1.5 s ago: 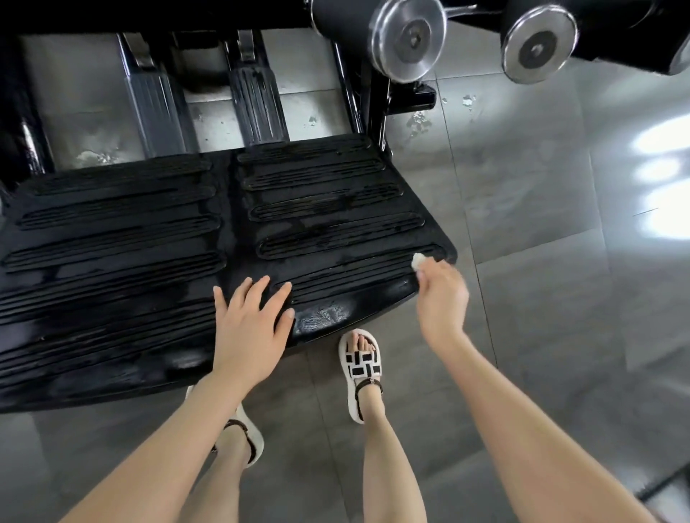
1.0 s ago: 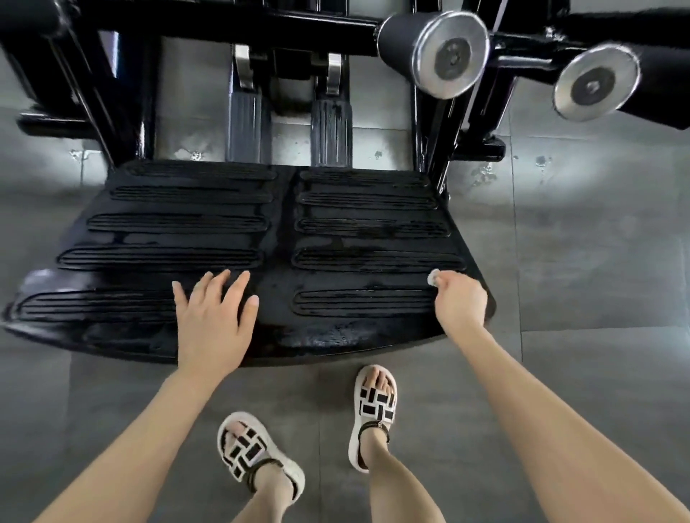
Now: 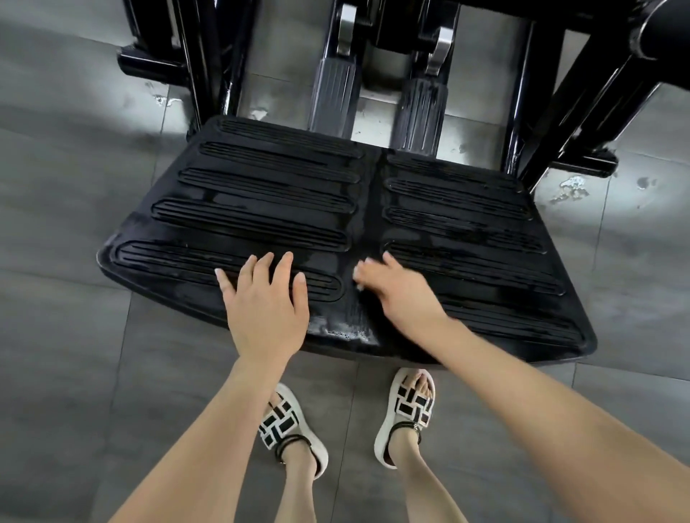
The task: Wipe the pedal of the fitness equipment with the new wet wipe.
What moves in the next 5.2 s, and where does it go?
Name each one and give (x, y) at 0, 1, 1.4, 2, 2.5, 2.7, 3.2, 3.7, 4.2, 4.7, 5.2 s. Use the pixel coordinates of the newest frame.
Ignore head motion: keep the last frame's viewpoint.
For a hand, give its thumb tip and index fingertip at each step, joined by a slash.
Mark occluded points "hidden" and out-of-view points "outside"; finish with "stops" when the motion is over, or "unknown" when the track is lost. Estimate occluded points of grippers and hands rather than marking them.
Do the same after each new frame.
small white crumpled wet wipe: (359, 285) (403, 319) (520, 320) (483, 307) (556, 319) (518, 305) (539, 332) (546, 323) (576, 303) (541, 275) (443, 262)
left hand: (296, 274)/(283, 260) (303, 277)/(287, 265) (392, 300)/(379, 285) (388, 297)/(374, 274) (388, 302)/(375, 286) (389, 301)/(374, 286) (425, 307)/(395, 291) (424, 309)/(400, 291) (422, 304)/(397, 287) (411, 293)/(392, 283) (387, 284)/(372, 283)
right hand: (384, 293)/(356, 283) (432, 335)/(413, 305) (532, 325)/(516, 301) (503, 327)/(481, 301) (571, 349)/(542, 315) (529, 339)/(506, 309) (542, 390)/(519, 354) (564, 324)/(550, 310) (589, 304)/(578, 299) (558, 277)/(541, 270) (446, 263)/(432, 261)

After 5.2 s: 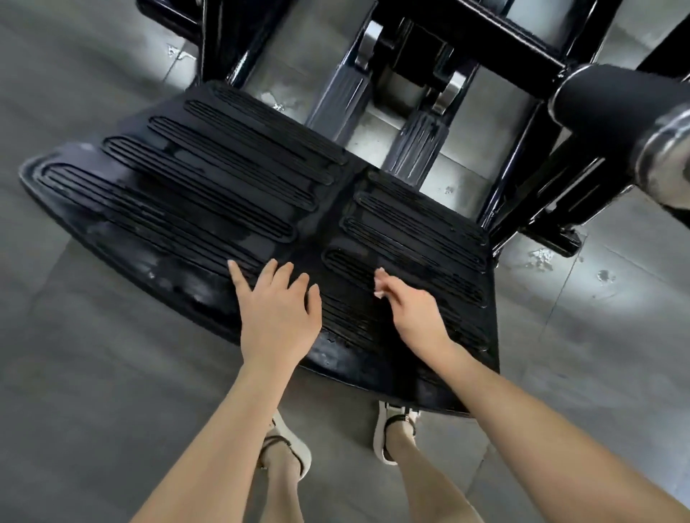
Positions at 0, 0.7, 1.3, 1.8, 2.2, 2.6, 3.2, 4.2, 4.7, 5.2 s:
small white crumpled wet wipe: (379, 285) (364, 286) (350, 261) hidden hidden hidden hidden (418, 276) (432, 285) (411, 253)
left hand: (310, 286)/(301, 283) (317, 290)/(302, 282) (317, 292)/(303, 283) (321, 293)/(304, 282) (321, 292)/(306, 278) (372, 314)/(358, 284) (415, 336)/(406, 307) (415, 325)/(403, 296) (440, 337)/(416, 296) (446, 330)/(409, 284)
right hand: (382, 286)/(371, 280) (377, 291)/(369, 285) (358, 262)/(353, 263) (364, 263)/(348, 250) (368, 261)/(355, 248) (428, 292)/(415, 279) (460, 326)/(448, 309) (415, 275)/(408, 266) (438, 296)/(427, 285) (416, 258)/(409, 249)

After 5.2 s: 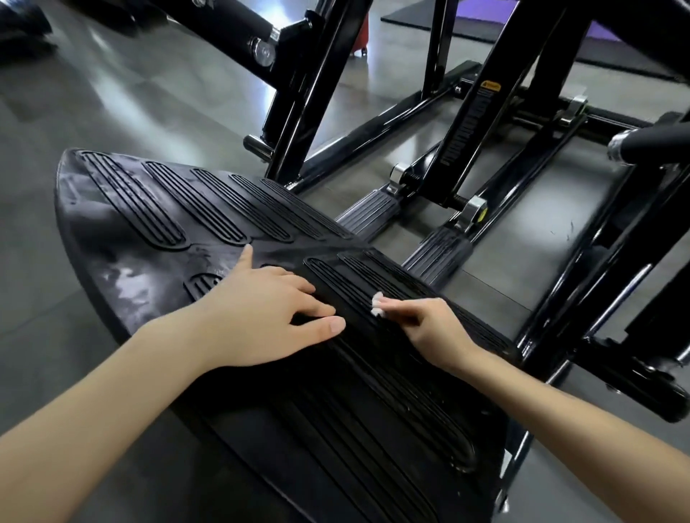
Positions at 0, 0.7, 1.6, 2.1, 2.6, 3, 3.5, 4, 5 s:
small white crumpled wet wipe: (377, 304) (379, 305) (365, 305) (408, 338) (434, 355) (432, 358) (430, 361) (451, 356) (407, 318)
left hand: (347, 328)/(349, 313) (333, 315)/(341, 322) (344, 321)/(326, 325) (375, 326)/(363, 321) (425, 372)/(420, 357) (424, 380)/(418, 364) (428, 392)/(418, 364) (412, 406)/(416, 364) (386, 386)/(394, 341)
right hand: (383, 313)/(375, 299) (391, 317)/(377, 303) (381, 327)/(364, 315) (438, 378)/(411, 340) (441, 342)/(426, 332) (406, 353)/(415, 358) (422, 358)/(431, 365) (452, 359)/(456, 358) (406, 321)/(408, 330)

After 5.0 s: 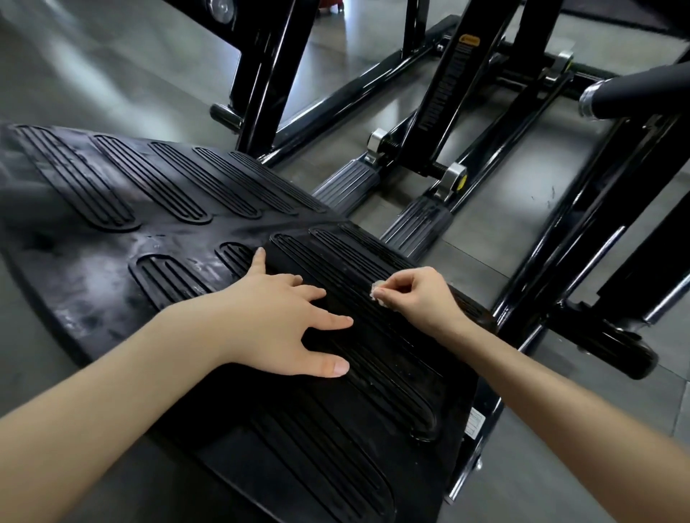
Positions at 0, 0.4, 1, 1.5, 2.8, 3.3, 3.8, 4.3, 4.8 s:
small white crumpled wet wipe: (377, 292) (368, 283) (340, 263) (469, 370) (409, 424) (484, 348) (451, 305) (438, 299) (436, 293)
left hand: (347, 363)/(360, 317) (338, 353)/(348, 301) (340, 354)/(347, 306) (340, 361)/(342, 313) (343, 364)/(343, 313) (366, 356)/(366, 309) (361, 355)/(364, 311) (362, 354)/(365, 310) (373, 351)/(373, 311)
right hand: (376, 295)/(378, 303) (361, 280)/(365, 289) (332, 258)/(334, 264) (454, 362)/(459, 375) (402, 440)/(401, 442) (473, 320)/(468, 324) (447, 307)/(445, 306) (442, 310)/(437, 300) (439, 309)/(427, 294)

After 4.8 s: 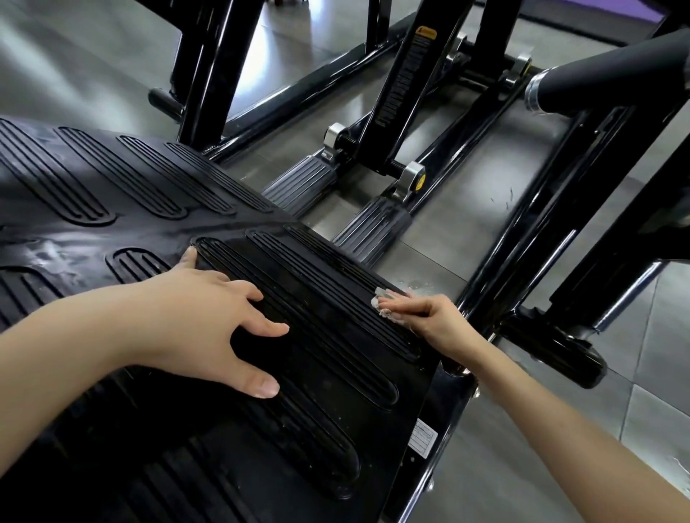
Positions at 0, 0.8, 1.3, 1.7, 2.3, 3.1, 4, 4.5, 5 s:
small white crumpled wet wipe: (385, 303) (330, 271) (323, 266) (297, 246) (277, 235) (268, 237) (361, 319) (375, 327) (390, 334)
left hand: (282, 390)/(304, 329) (281, 387)/(298, 327) (282, 386)/(300, 324) (286, 382)/(301, 319) (285, 380)/(300, 317) (283, 379)/(298, 318) (280, 383)/(295, 326) (283, 384)/(297, 326) (311, 378)/(323, 318)
right hand: (389, 321)/(375, 304) (325, 270)/(318, 264) (309, 253)/(311, 253) (292, 241)/(292, 241) (276, 237)/(282, 242) (260, 236)/(269, 240) (354, 320)/(362, 326) (364, 326)/(371, 334) (384, 324)/(390, 336)

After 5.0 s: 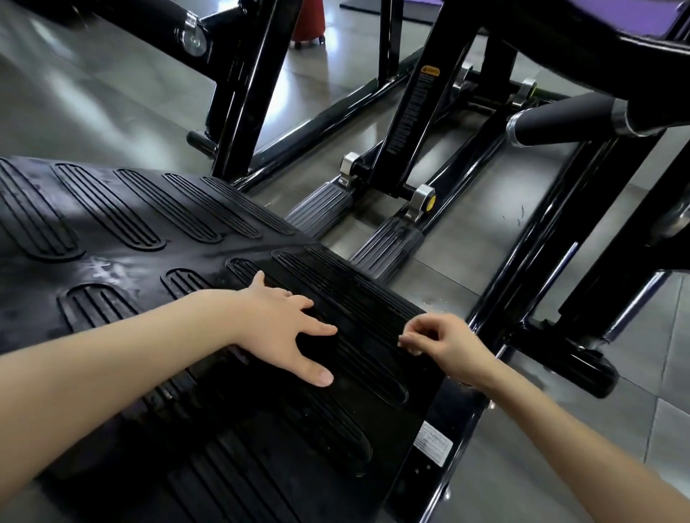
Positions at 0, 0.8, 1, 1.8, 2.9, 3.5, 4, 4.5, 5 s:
small white crumpled wet wipe: (401, 343) (385, 293) (383, 292) (377, 289) (432, 335) (451, 340) (438, 346) (427, 375) (421, 456)
left hand: (329, 378)/(339, 328) (337, 344)/(348, 296) (337, 343)/(350, 294) (338, 344)/(349, 295) (335, 344)/(347, 295) (337, 347)/(348, 298) (335, 346)/(347, 296) (338, 345)/(348, 297) (344, 351)/(342, 302)
right hand: (396, 334)/(401, 345) (380, 292)/(387, 296) (368, 286)/(376, 287) (374, 292)/(380, 295) (432, 338)/(430, 345) (453, 337)/(457, 349) (435, 347)/(441, 357) (430, 378)/(421, 373) (428, 458)/(424, 462)

